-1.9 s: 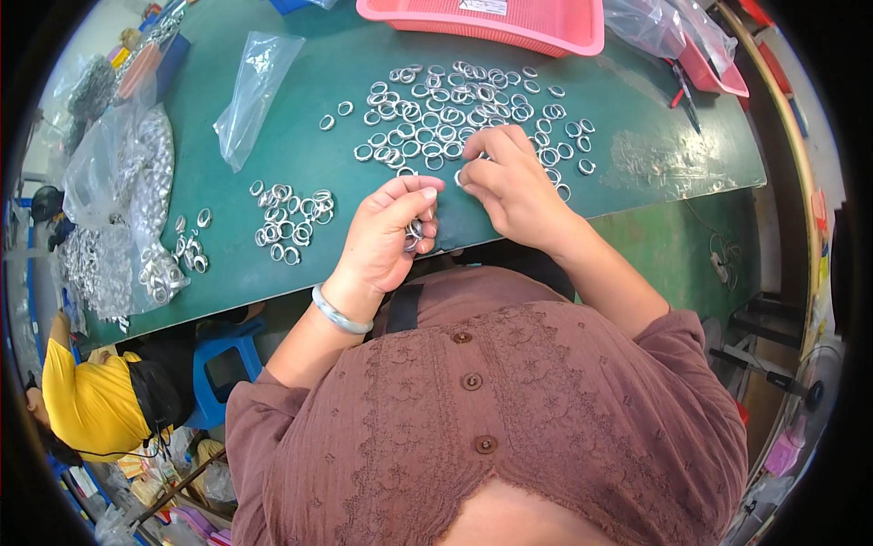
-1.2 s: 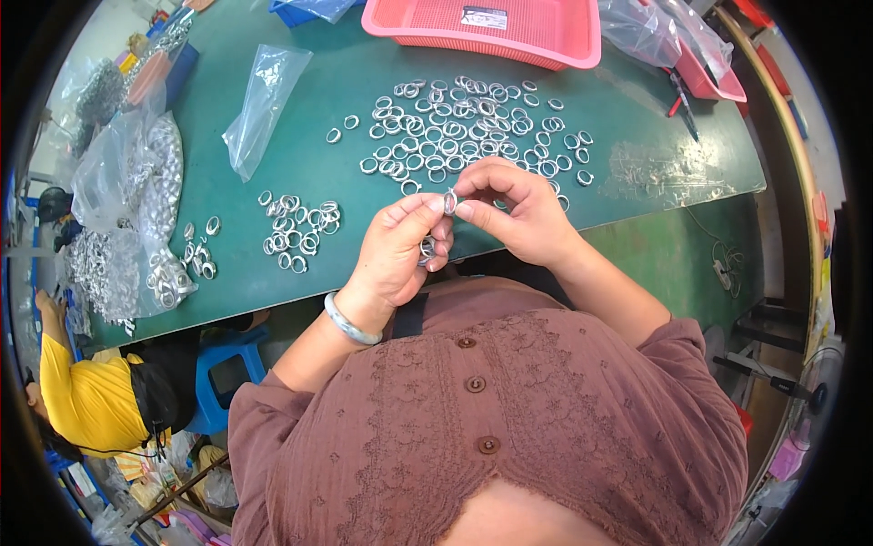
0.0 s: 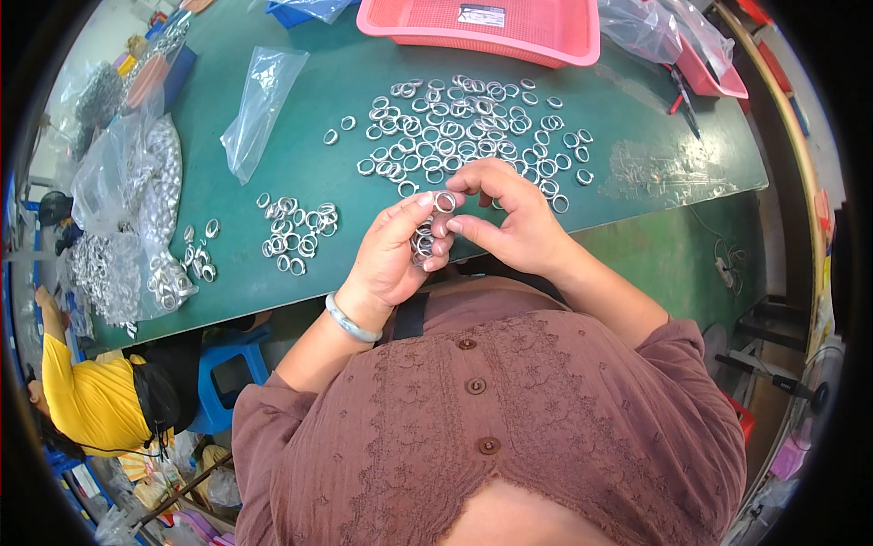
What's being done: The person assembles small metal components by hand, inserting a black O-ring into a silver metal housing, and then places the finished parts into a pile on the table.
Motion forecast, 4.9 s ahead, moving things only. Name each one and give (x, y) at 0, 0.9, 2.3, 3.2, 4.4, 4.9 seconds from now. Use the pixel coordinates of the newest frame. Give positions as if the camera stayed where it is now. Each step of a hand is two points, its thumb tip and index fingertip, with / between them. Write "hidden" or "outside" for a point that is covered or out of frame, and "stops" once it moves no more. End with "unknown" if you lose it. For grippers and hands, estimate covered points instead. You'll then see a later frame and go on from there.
bunch of silver rings: (423, 242) (410, 247) (410, 244) (414, 252) (390, 247) (399, 251)
left hand: (427, 194)/(452, 204) (411, 213)/(424, 207) (401, 185)/(429, 202) (419, 201)/(434, 211) (383, 203)/(409, 206) (404, 210)/(419, 200)
right hand: (457, 221)/(458, 195) (462, 183)/(458, 171) (435, 216)/(422, 175) (443, 211)/(429, 187) (448, 183)/(447, 181) (448, 184)/(446, 180)

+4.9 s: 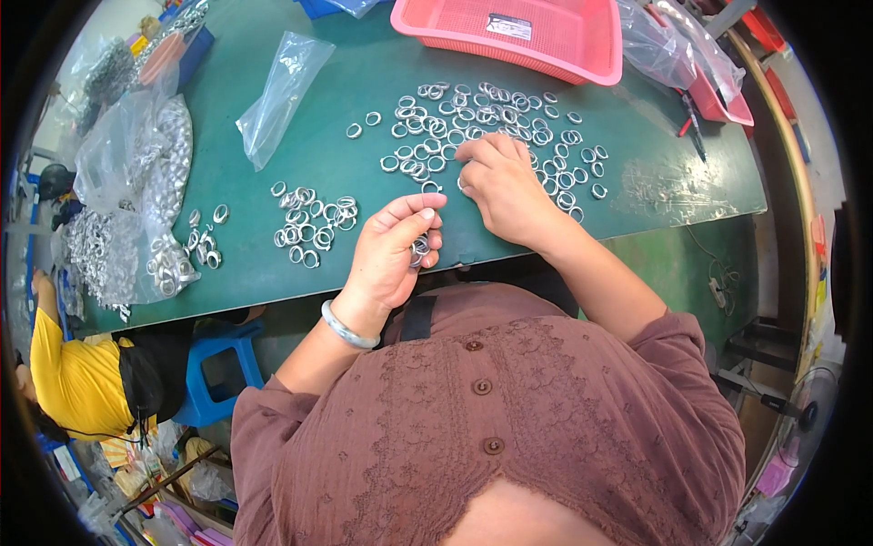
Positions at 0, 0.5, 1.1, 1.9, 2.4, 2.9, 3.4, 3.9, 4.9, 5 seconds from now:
bunch of silver rings: (419, 250) (433, 253) (432, 251) (430, 249) (398, 240) (358, 228) (326, 219) hidden hidden hidden
silver metal ring: (462, 183) (465, 187) (462, 209) (448, 203) hidden hidden hidden hidden hidden hidden
left hand: (427, 210)/(442, 201) (449, 206)/(461, 201) (460, 224)/(460, 215) (436, 204)/(455, 188) (389, 195)/(409, 199) (257, 213)/(263, 210) (354, 231)/(316, 174) (346, 170)/(327, 113) (379, 249)/(380, 193) (396, 261)/(380, 216)
right hand: (470, 188)/(468, 184) (476, 191)/(471, 194) (473, 215)/(464, 205) (478, 215)/(472, 203) (499, 204)/(492, 196) (451, 217)/(442, 206) (367, 233)/(340, 209) (272, 148)/(257, 132) outside (721, 27)/(717, 19)

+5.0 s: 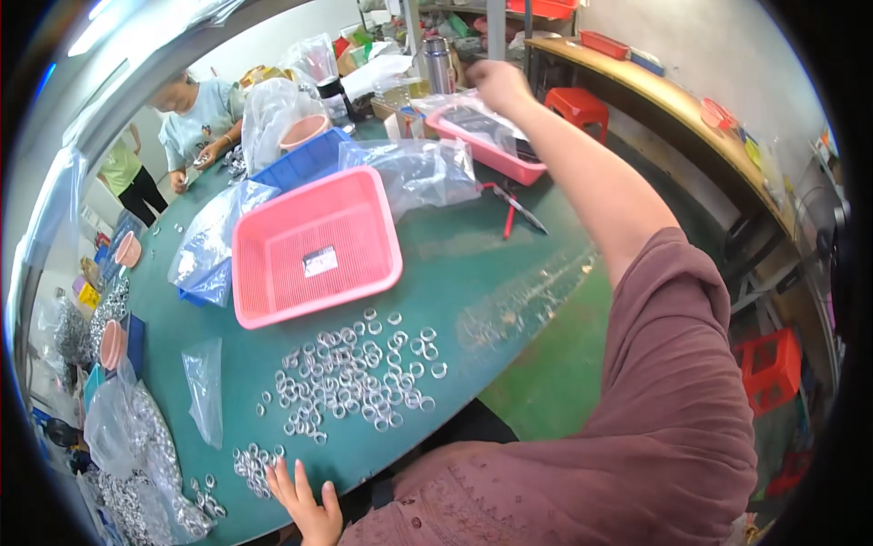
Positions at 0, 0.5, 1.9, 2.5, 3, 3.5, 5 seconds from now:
phone in clear plastic bag: (480, 126) (465, 119) (461, 114) (459, 113) (463, 110) (464, 111) (444, 125)
right hand: (476, 85)/(470, 77) (474, 132)/(495, 123) (473, 139)/(483, 109) (474, 138)/(480, 106) (476, 136)/(486, 104) (476, 135)/(491, 108) (437, 122)/(433, 100)

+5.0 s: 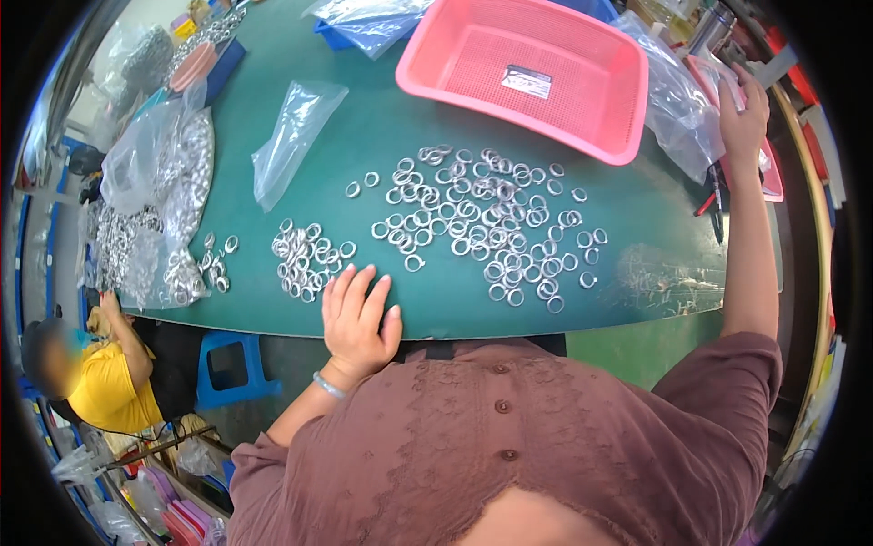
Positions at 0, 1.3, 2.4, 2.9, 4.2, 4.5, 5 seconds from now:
phone in clear plastic bag: (730, 90) (725, 126) stops
silver metal ring: (413, 262) (364, 269) (388, 279) (391, 269) (411, 270) (398, 264) (406, 267)
left hand: (391, 308)/(384, 279) (361, 275)/(365, 267) (382, 278)/(389, 251) (395, 278)/(388, 235) (413, 275)/(413, 265) (394, 256)/(406, 264) (399, 258)/(407, 265)
right hand: (721, 80)/(730, 63) (381, 276)/(374, 269) (413, 275)/(400, 252) (423, 273)/(413, 252) (423, 271)/(420, 262) (416, 281)/(410, 258) (413, 280)/(411, 259)

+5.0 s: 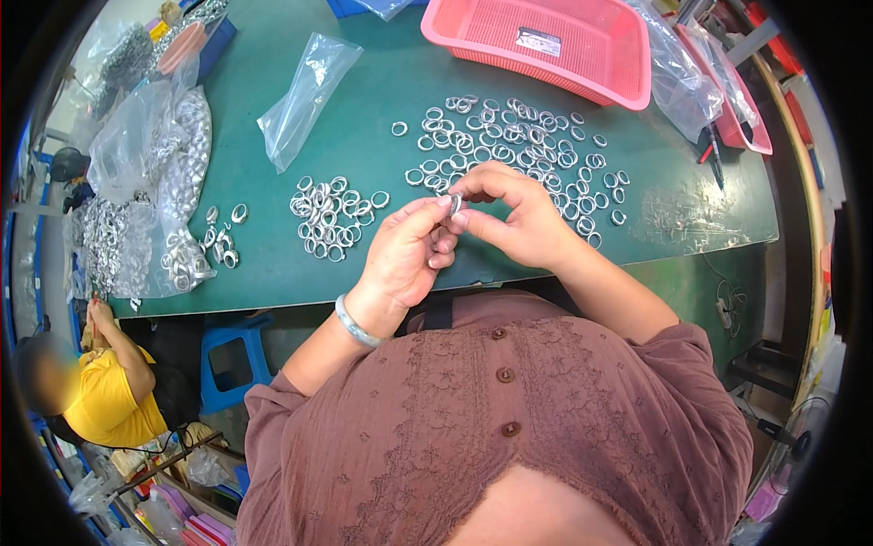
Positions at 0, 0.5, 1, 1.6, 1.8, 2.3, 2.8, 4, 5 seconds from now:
silver metal ring: (454, 205) (462, 201) (451, 208) (456, 206) (456, 211) (417, 246) hidden hidden hidden
silver metal ring: hidden hidden hidden hidden hidden (433, 180) (437, 190) (440, 197) hidden
left hand: (443, 199)/(451, 207) (434, 190)/(457, 209) (434, 190)/(460, 206) (435, 196)/(463, 213) (438, 199)/(462, 216) (418, 217)/(437, 221) (430, 203)/(433, 184) (428, 192)/(439, 198) (404, 208)/(409, 198)
right hand: (462, 219)/(458, 197) (468, 213)/(459, 194) (463, 219)/(463, 199) (465, 216)/(462, 203) (466, 218)/(464, 207) (441, 193)/(441, 180) (442, 195)/(441, 199) (461, 192)/(459, 202) (456, 187)/(450, 179)

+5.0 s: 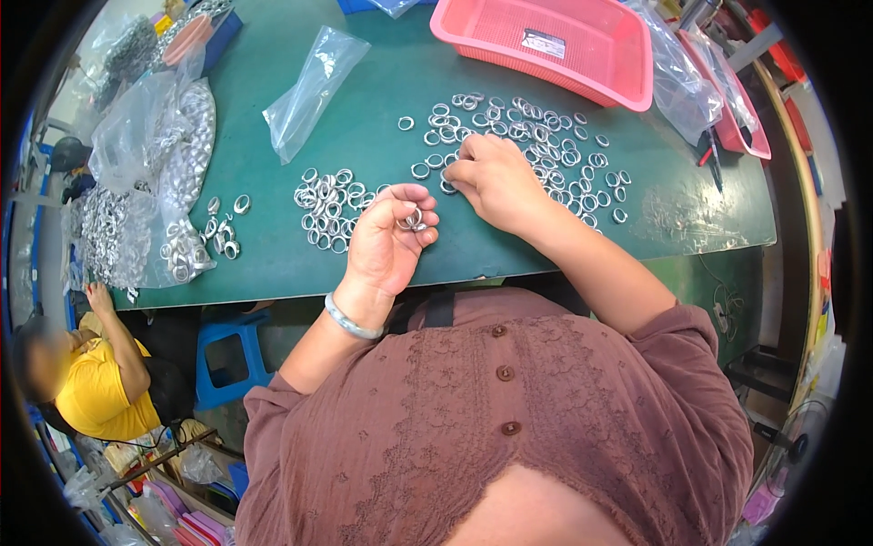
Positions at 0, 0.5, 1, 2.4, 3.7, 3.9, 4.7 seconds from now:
small bunch of silver rings: (411, 218) (425, 224) (430, 223) (434, 233) (430, 239) stops
left hand: (409, 201)/(415, 191) (428, 188)/(439, 188) (435, 184)/(448, 194) (435, 189)/(451, 214) (440, 194)/(451, 205) (443, 194)/(452, 208) (437, 188)/(465, 211)
right hand: (461, 182)/(455, 174) (457, 189)/(455, 186) (461, 202)/(452, 184) (463, 189)/(457, 199) (463, 207)/(453, 185) (465, 207)/(455, 185) (467, 199)/(455, 193)

